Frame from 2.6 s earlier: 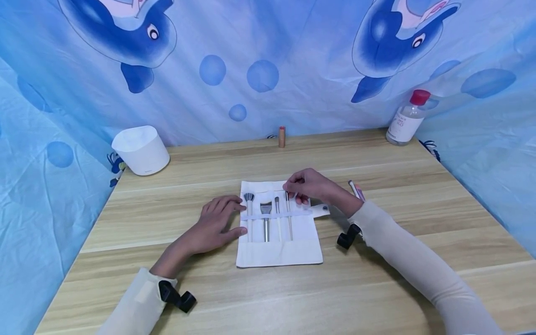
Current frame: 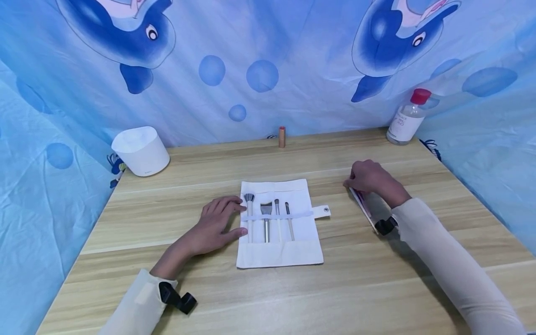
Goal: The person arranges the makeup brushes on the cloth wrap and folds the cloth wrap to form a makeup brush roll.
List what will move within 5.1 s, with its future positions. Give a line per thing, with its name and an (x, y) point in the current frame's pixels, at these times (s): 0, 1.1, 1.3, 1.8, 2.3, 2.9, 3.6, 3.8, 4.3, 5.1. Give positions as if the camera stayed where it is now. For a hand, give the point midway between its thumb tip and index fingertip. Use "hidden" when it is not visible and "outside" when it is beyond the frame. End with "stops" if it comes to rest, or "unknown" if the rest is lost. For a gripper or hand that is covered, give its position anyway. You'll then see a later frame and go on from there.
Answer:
slim white makeup brush: (363, 207) (343, 201) (338, 193) (327, 179) (318, 174) (310, 170) (302, 179) (301, 183) (299, 190) (298, 198)
right hand: (349, 187) (326, 176) (323, 166) (322, 148) (317, 145) (308, 147) (300, 155) (298, 159) (296, 165) (291, 172)

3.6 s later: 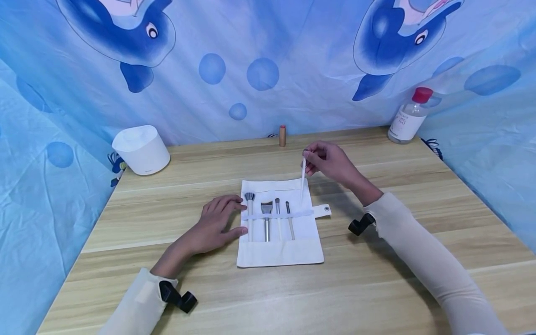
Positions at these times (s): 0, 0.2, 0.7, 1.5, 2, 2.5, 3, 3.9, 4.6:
slim white makeup brush: (303, 179) (301, 183) (300, 189) (299, 198) (297, 204) (298, 209) (298, 213) (300, 218) (299, 219)
right hand: (301, 155) (299, 158) (296, 165) (292, 172) (290, 177) (289, 182) (289, 190) (292, 198) (335, 177)

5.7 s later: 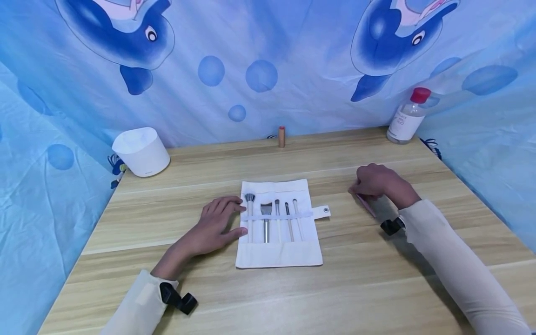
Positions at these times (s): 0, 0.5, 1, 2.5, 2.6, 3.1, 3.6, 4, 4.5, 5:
short pink makeup brush: (366, 205) (358, 197) (342, 184) (307, 191) (307, 192) (306, 201) (305, 208) (305, 207) (305, 214) (305, 213)
right hand: (357, 195) (349, 187) (333, 167) (303, 172) (302, 174) (302, 185) (300, 192) stops

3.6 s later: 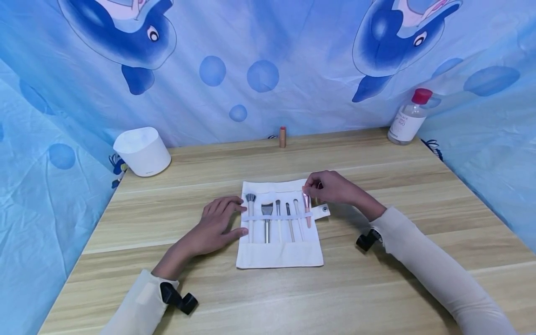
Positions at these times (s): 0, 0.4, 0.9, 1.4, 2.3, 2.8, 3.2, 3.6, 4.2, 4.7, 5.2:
white cloth brush wrap: (279, 225) (279, 225) (279, 225) (279, 225) (279, 225) (279, 225) (279, 225) (279, 225) (279, 224) (286, 218) (287, 203)
slim brush with dark tip and cream handle: (290, 222) (290, 222) (290, 222) (290, 222) (290, 222) (290, 222) (290, 222) (290, 222) (288, 211) (295, 213) (293, 193)
slim white makeup brush: (299, 220) (299, 220) (299, 220) (299, 220) (299, 220) (299, 220) (299, 220) (299, 220) (296, 209) (302, 210) (294, 187)
short pink makeup brush: (307, 208) (306, 208) (306, 214) (306, 214) (309, 224) (309, 228) (308, 228) (308, 228) (312, 222) (315, 217) (305, 183)
right hand: (301, 193) (301, 191) (300, 196) (299, 195) (303, 208) (305, 214) (305, 215) (301, 204) (259, 249) (265, 266) (315, 243)

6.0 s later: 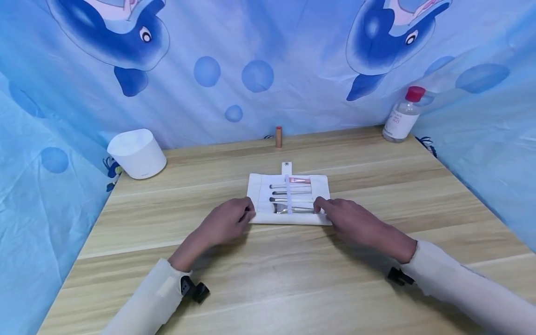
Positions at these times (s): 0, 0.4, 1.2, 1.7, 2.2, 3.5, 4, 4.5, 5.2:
slim brush with dark tip and cream handle: (291, 193) (292, 193) (289, 197) (288, 199) (287, 197) (287, 203) stops
slim white makeup brush: (289, 186) (290, 187) (287, 191) (286, 192) (286, 190) (285, 196) stops
short pink makeup brush: (300, 181) (300, 181) (297, 184) (296, 186) (295, 183) (296, 189) stops
right hand: (323, 217) (318, 220) (313, 221) (315, 215) (317, 211) (314, 214) (314, 211) (317, 207) (315, 216)

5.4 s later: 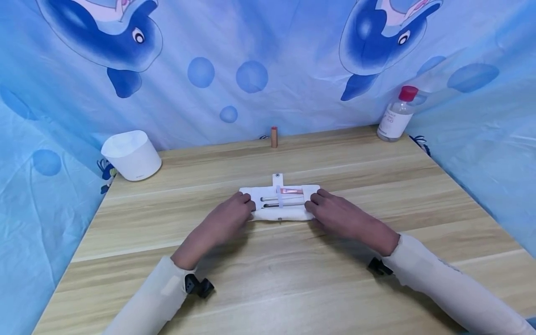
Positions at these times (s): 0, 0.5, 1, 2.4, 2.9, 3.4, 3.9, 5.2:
left hand: (245, 218) (248, 208) (248, 216) (246, 207) (249, 204) (251, 208) (248, 210) (248, 214)
right hand: (310, 216) (307, 209) (305, 200) (299, 208) (301, 202) (300, 199) (297, 210) (299, 209)

